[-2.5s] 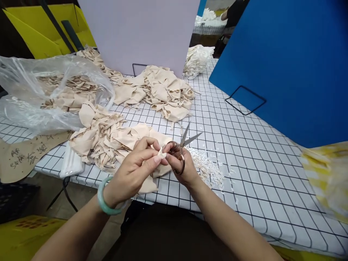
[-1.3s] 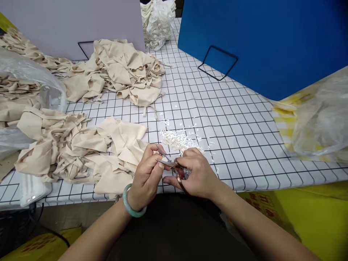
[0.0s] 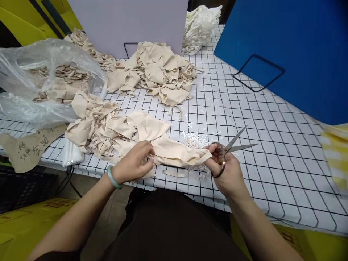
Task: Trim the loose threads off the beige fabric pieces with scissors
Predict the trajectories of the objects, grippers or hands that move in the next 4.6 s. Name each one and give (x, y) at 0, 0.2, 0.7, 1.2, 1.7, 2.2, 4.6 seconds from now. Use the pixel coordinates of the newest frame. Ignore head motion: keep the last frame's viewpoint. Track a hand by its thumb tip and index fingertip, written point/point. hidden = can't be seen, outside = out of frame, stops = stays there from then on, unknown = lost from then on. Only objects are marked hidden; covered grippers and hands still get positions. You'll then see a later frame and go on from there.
metal scissors: (226, 150) (224, 138) (157, 137) (176, 133) (163, 152) (175, 161) (221, 133)
beige fabric piece: (177, 153) (176, 148) (146, 151) (154, 145) (150, 149) (158, 152) (135, 170)
left hand: (156, 157)/(158, 157) (155, 160)/(155, 164) (139, 158)/(139, 163) (153, 152)/(162, 160) (150, 147)/(158, 156) (162, 154)/(166, 165) (62, 177)/(75, 185)
right hand: (196, 155)/(207, 153) (192, 144)/(204, 140) (149, 144)/(151, 142) (161, 141)/(165, 137) (147, 161)/(155, 158) (163, 175)/(178, 172) (186, 155)/(194, 155)

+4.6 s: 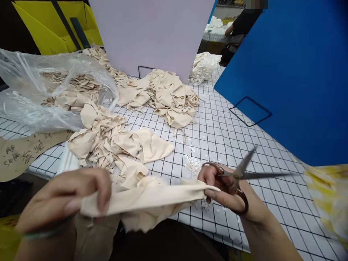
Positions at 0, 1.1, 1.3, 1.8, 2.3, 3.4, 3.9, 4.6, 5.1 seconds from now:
metal scissors: (237, 175) (171, 150) (180, 137) (157, 160) (181, 164) (187, 192) (190, 193) (205, 199) (220, 201)
beige fabric piece: (152, 145) (152, 146) (158, 148) (154, 167) (153, 156) (159, 156) (162, 155) (169, 159) (166, 160)
left hand: (69, 202)/(77, 211) (149, 158)/(150, 159) (156, 160)/(155, 162) (149, 169)/(143, 177) (155, 172)/(163, 180) (180, 183)/(182, 198) (184, 185)/(186, 200) (203, 190)/(205, 203) (186, 193)/(183, 196)
right hand: (203, 191)/(209, 191) (162, 155)/(167, 152) (165, 143)/(173, 140) (157, 166)/(158, 163) (167, 165)/(168, 162) (174, 206)/(185, 203) (176, 206)/(194, 208) (194, 201)/(213, 218) (205, 197)/(213, 202)

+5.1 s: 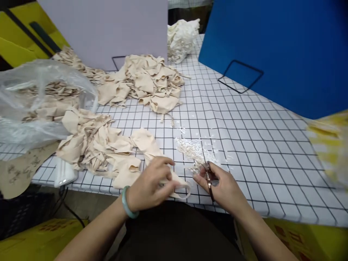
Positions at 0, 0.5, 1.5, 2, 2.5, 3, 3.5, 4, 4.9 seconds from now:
metal scissors: (208, 174) (148, 148) (161, 159) (162, 171) (163, 175) (165, 177) (194, 175) (173, 170) (147, 147)
beige fabric piece: (150, 147) (158, 169) (145, 157) (146, 171) (150, 167) (152, 167) (155, 161) (153, 168) hidden
left hand: (170, 174)/(168, 177) (137, 159)/(141, 162) (135, 166)/(145, 170) (141, 169)/(150, 178) (146, 173)/(152, 182) (151, 175)/(159, 184) (188, 170)/(191, 180) (143, 171)/(144, 156) (117, 128)/(123, 126)
right hand: (192, 173)/(202, 176) (150, 155)/(145, 151) (146, 164)/(151, 163) (149, 188)/(165, 182) (150, 192)/(171, 188) (151, 192)/(174, 189) (182, 180)/(205, 191) (168, 176)/(171, 167) (142, 155)/(145, 147)

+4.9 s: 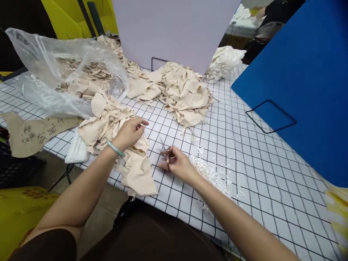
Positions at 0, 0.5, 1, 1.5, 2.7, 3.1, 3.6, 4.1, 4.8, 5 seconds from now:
metal scissors: (167, 154) (186, 149) (169, 154) (193, 143) (188, 170) (193, 186) (194, 192) (196, 191) (230, 190) (202, 170)
beige fabric piece: (139, 173) (161, 166) (159, 169) (165, 170) (168, 193) (176, 192) (160, 176) (161, 174) (169, 179) (165, 182)
left hand: (145, 126)/(150, 125) (136, 155)/(141, 155) (146, 151)/(150, 152) (155, 157)/(151, 164) (180, 168)/(185, 182) (183, 176)/(183, 191) (189, 183)/(194, 194) (193, 184)/(197, 196) (213, 185)/(210, 197) (163, 153)/(167, 157)
right hand: (160, 160)/(165, 153) (179, 155)/(184, 151) (168, 161)/(170, 156) (175, 151)/(182, 149) (168, 179)/(173, 177) (180, 196)/(191, 193) (183, 201)/(200, 207) (185, 199)/(203, 209) (203, 191)/(208, 182) (185, 176)/(193, 173)

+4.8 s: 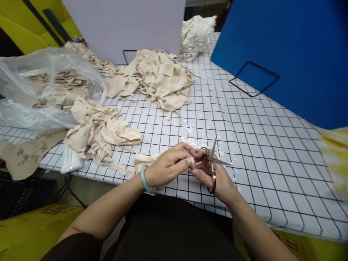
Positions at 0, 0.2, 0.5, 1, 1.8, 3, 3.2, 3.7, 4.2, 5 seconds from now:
metal scissors: (212, 159) (184, 147) (158, 152) (159, 144) (162, 142) (176, 170) (176, 170) (195, 175) (166, 168) (138, 129)
beige fabric piece: (152, 163) (158, 166) (154, 168) (165, 161) (160, 165) (156, 149) (156, 149) (154, 155) (156, 154) (174, 76)
left hand: (191, 157)/(191, 169) (145, 142)/(150, 145) (131, 150)/(133, 152) (136, 155)/(141, 162) (148, 152)/(155, 164) (165, 164)/(173, 175) (165, 165)/(174, 176) (190, 167)/(192, 178) (153, 174)/(154, 160) (149, 155)/(152, 159)
right hand: (187, 166)/(193, 157) (170, 158)/(178, 153) (147, 161)/(153, 152) (153, 161)/(151, 149) (144, 158)/(152, 154) (161, 181)/(183, 182) (162, 180)/(183, 183) (185, 175)/(205, 189) (168, 177)/(168, 167) (137, 137)/(139, 129)

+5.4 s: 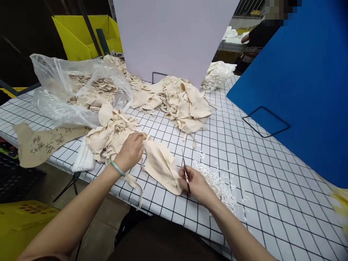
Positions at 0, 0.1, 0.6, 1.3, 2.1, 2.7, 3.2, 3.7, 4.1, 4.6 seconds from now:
metal scissors: (186, 176) (194, 185) (195, 184) (181, 170) (189, 188) (203, 199) (204, 199) (217, 205) (250, 205) (171, 175)
beige fabric piece: (162, 165) (166, 172) (165, 167) (164, 159) (168, 166) (170, 169) (170, 169) (174, 171) (179, 187) (172, 176)
left hand: (139, 147)/(148, 141) (144, 146)/(155, 140) (146, 137)/(152, 137) (165, 194)/(167, 196) (179, 172)/(186, 185) (197, 189)/(200, 200) (200, 191)/(205, 203) (214, 194)/(219, 206) (178, 175)/(182, 181) (162, 165)/(158, 168)
right hand: (179, 179)/(181, 177) (185, 188)/(188, 187) (184, 183)/(188, 183) (167, 173)/(168, 170) (171, 194)/(174, 189) (191, 210)/(208, 217) (191, 208)/(210, 218) (205, 205)/(225, 227) (227, 196)/(237, 199) (164, 177)/(168, 174)

